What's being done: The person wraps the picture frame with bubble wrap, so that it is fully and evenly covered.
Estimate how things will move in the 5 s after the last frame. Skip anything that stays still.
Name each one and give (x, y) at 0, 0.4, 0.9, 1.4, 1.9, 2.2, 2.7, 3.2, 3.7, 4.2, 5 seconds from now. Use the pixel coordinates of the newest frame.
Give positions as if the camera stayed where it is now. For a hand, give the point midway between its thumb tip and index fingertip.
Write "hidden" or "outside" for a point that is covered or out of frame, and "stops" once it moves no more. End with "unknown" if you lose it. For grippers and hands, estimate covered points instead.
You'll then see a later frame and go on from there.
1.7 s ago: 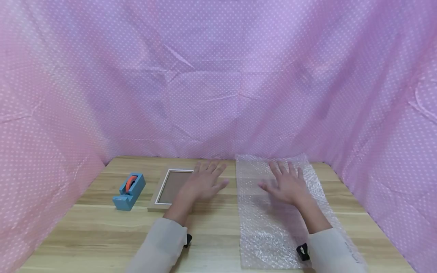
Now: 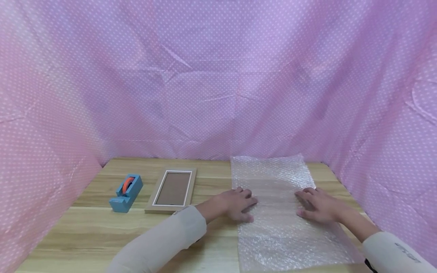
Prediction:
clear bubble wrap sheet: (279, 208) (269, 208) (256, 208) stops
left hand: (255, 212) (246, 214) (232, 215) (231, 220) (237, 228) (232, 214) (224, 209) (225, 213) (203, 184) (169, 164) (166, 169)
right hand: (297, 204) (288, 203) (276, 205) (275, 207) (277, 205) (280, 206) (286, 209) (288, 206) stops

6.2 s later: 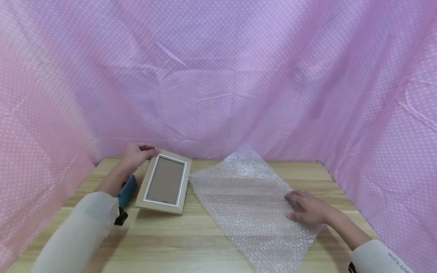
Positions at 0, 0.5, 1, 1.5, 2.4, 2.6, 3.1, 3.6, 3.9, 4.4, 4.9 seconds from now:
wooden picture frame: (165, 181) (181, 165) (218, 166) (241, 177) (252, 189) (253, 193) (256, 201) (255, 204) stops
left hand: (155, 150) (163, 134) (200, 135) (222, 147) (235, 159) (237, 163) (242, 173) (239, 181) (240, 184) (238, 186) (237, 188)
right hand: (286, 208) (286, 208) (286, 209) (287, 208) (287, 208) (287, 208) (287, 208) (286, 208) (287, 209) (294, 211) (315, 215)

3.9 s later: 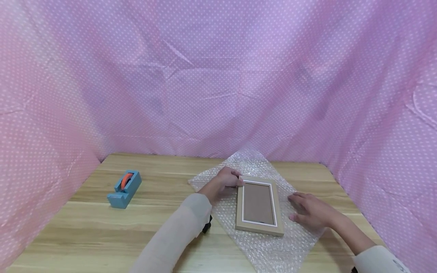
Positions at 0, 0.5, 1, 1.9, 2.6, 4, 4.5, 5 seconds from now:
left hand: (243, 183) (241, 185) (240, 187) (240, 187) (240, 187) (243, 195) (201, 183) (199, 188)
right hand: (290, 209) (297, 211) (318, 215) (279, 193) (246, 202) (272, 213) stops

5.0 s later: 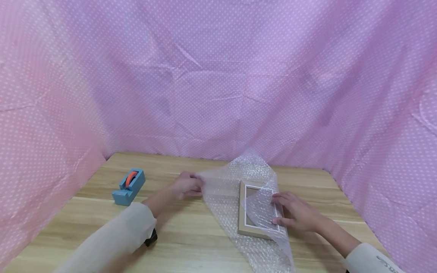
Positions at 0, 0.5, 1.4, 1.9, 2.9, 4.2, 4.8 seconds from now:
clear bubble wrap sheet: (253, 210) (258, 208) (262, 212) (262, 214) (261, 212) (262, 211) (263, 216)
left hand: (201, 186) (229, 183) (263, 205) (264, 211) (239, 176) (243, 178) (239, 181)

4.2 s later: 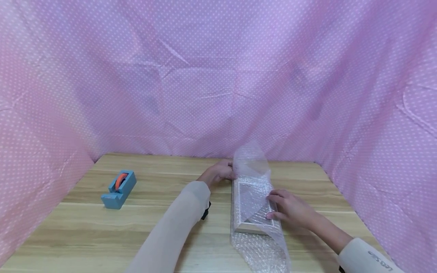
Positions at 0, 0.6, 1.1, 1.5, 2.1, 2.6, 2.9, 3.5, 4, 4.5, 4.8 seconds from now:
clear bubble wrap sheet: (256, 208) (257, 213) (257, 215) stops
left hand: (237, 176) (232, 180) (238, 190) (240, 202) (241, 211) (242, 200) (242, 199) (242, 203) (244, 206) stops
right hand: (267, 210) (267, 208) (266, 208) (266, 209) (263, 198) (260, 202) stops

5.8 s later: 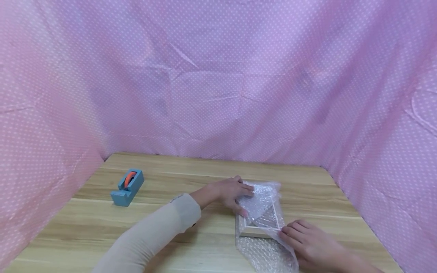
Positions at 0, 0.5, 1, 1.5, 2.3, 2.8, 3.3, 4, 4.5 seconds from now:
clear bubble wrap sheet: (262, 219) (261, 212) (261, 211) (261, 210) (254, 207) (236, 199) (221, 190) (219, 189) (218, 189)
wooden picture frame: (261, 209) (261, 209) (261, 209) (261, 209) (254, 207) (236, 199) (221, 190) (219, 189) (218, 189)
left hand: (250, 208) (251, 208) (252, 208) (254, 212) (247, 210) (228, 202) (213, 197) stops
right hand: (283, 247) (283, 229) (278, 221) (278, 221) (261, 204) (242, 198) (226, 190) (226, 188) (223, 186)

